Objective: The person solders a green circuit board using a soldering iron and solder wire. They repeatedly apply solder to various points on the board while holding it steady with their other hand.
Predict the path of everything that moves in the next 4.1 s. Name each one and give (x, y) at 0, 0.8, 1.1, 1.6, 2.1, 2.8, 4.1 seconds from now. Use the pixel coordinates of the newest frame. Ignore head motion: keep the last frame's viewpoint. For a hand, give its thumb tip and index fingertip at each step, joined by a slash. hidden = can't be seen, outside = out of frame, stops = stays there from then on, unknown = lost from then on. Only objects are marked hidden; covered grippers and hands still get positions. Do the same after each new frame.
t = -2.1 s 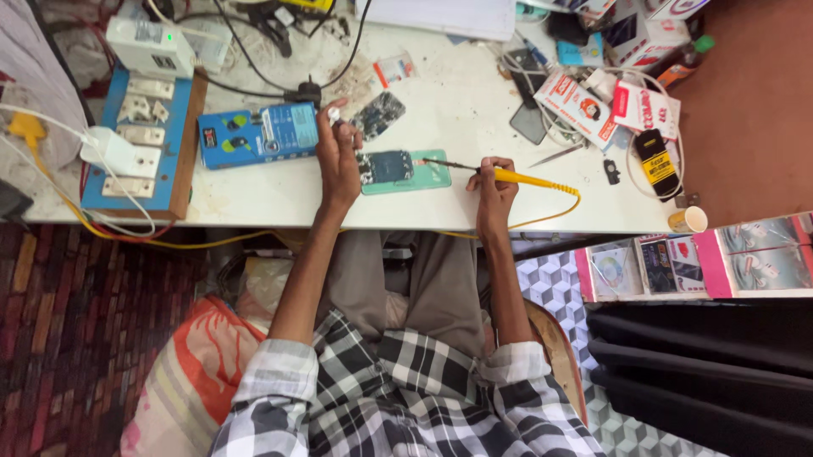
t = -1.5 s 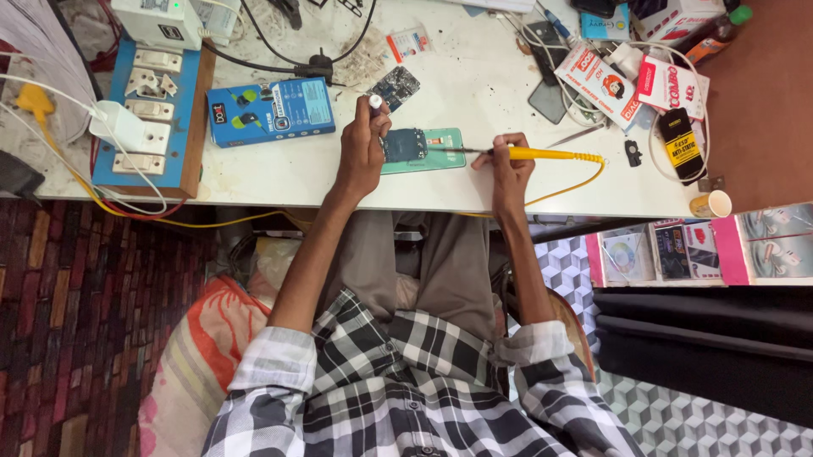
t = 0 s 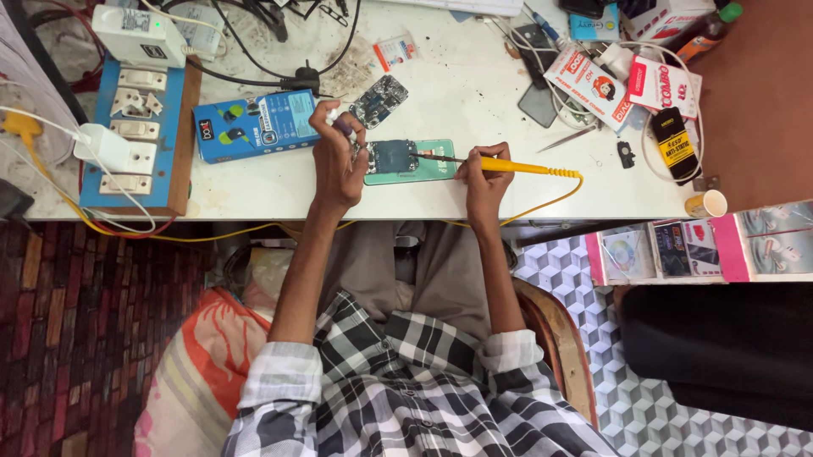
yellow soldering iron: (495, 164) (491, 162) (501, 165) (498, 165) (495, 159) (485, 139) (487, 128)
small white-capped screwdriver: (343, 127) (359, 140) (338, 134) (338, 131) (338, 131) (338, 128) (339, 123)
left hand: (364, 148)/(335, 103) (368, 136)/(364, 112) (347, 124)/(347, 105) (342, 120)/(342, 107) (343, 121)/(340, 113) stops
right hand: (473, 150)/(478, 154) (472, 147)/(475, 150) (489, 147)/(488, 155) (483, 146)/(482, 156) (476, 143)/(478, 151) (466, 118)/(475, 147) (455, 123)/(468, 127)

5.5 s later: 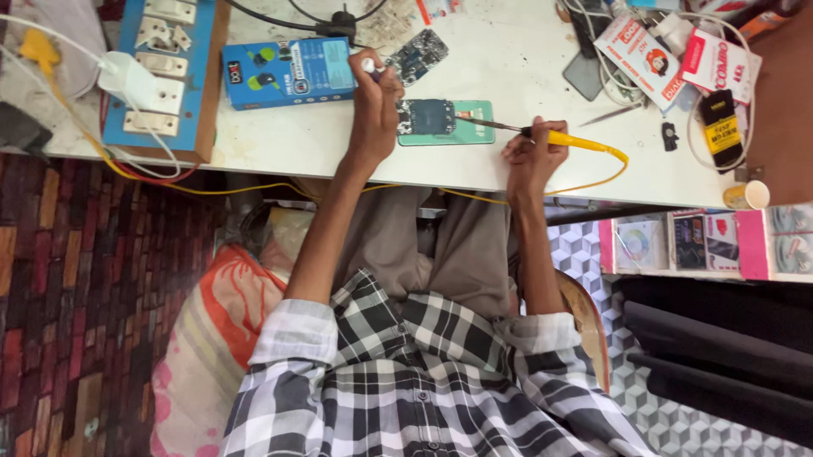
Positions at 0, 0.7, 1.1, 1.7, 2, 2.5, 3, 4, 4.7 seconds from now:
yellow soldering iron: (539, 133) (539, 138) (541, 141) (541, 141) (540, 139) (541, 141) (538, 141) (524, 132) (510, 106)
left hand: (387, 71)/(382, 63) (385, 71)/(378, 68) (384, 73)/(378, 70) (383, 72)/(377, 68) (382, 72)/(376, 67) (385, 78)/(379, 74) (381, 76)/(375, 69) (383, 72)/(379, 67) (392, 78)/(383, 42)
right hand: (542, 116)/(541, 131) (530, 120)/(531, 133) (530, 122)/(530, 133) (530, 123)/(531, 136) (532, 121)/(531, 135) (532, 125)/(531, 138) (532, 123)/(530, 136) (498, 110)/(512, 133) (472, 96)/(508, 113)

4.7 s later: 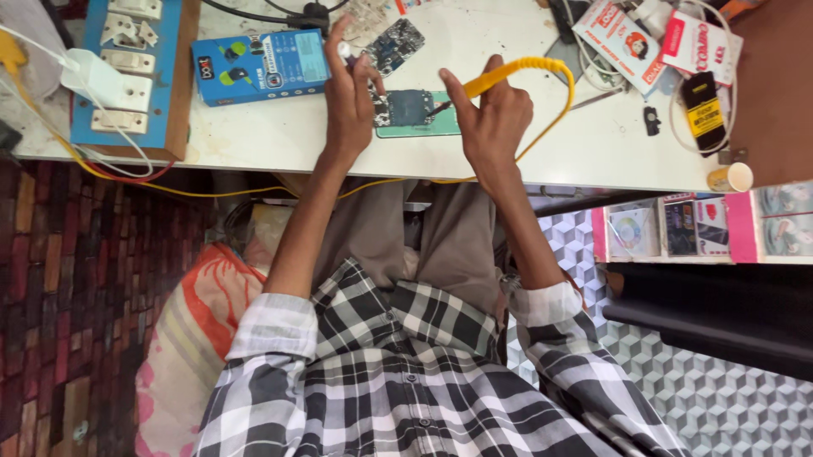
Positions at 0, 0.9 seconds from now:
yellow soldering iron: (484, 83) (520, 123)
left hand: (362, 57)/(351, 21) (368, 64)/(361, 46)
right hand: (444, 73)/(482, 90) (519, 104)/(516, 123)

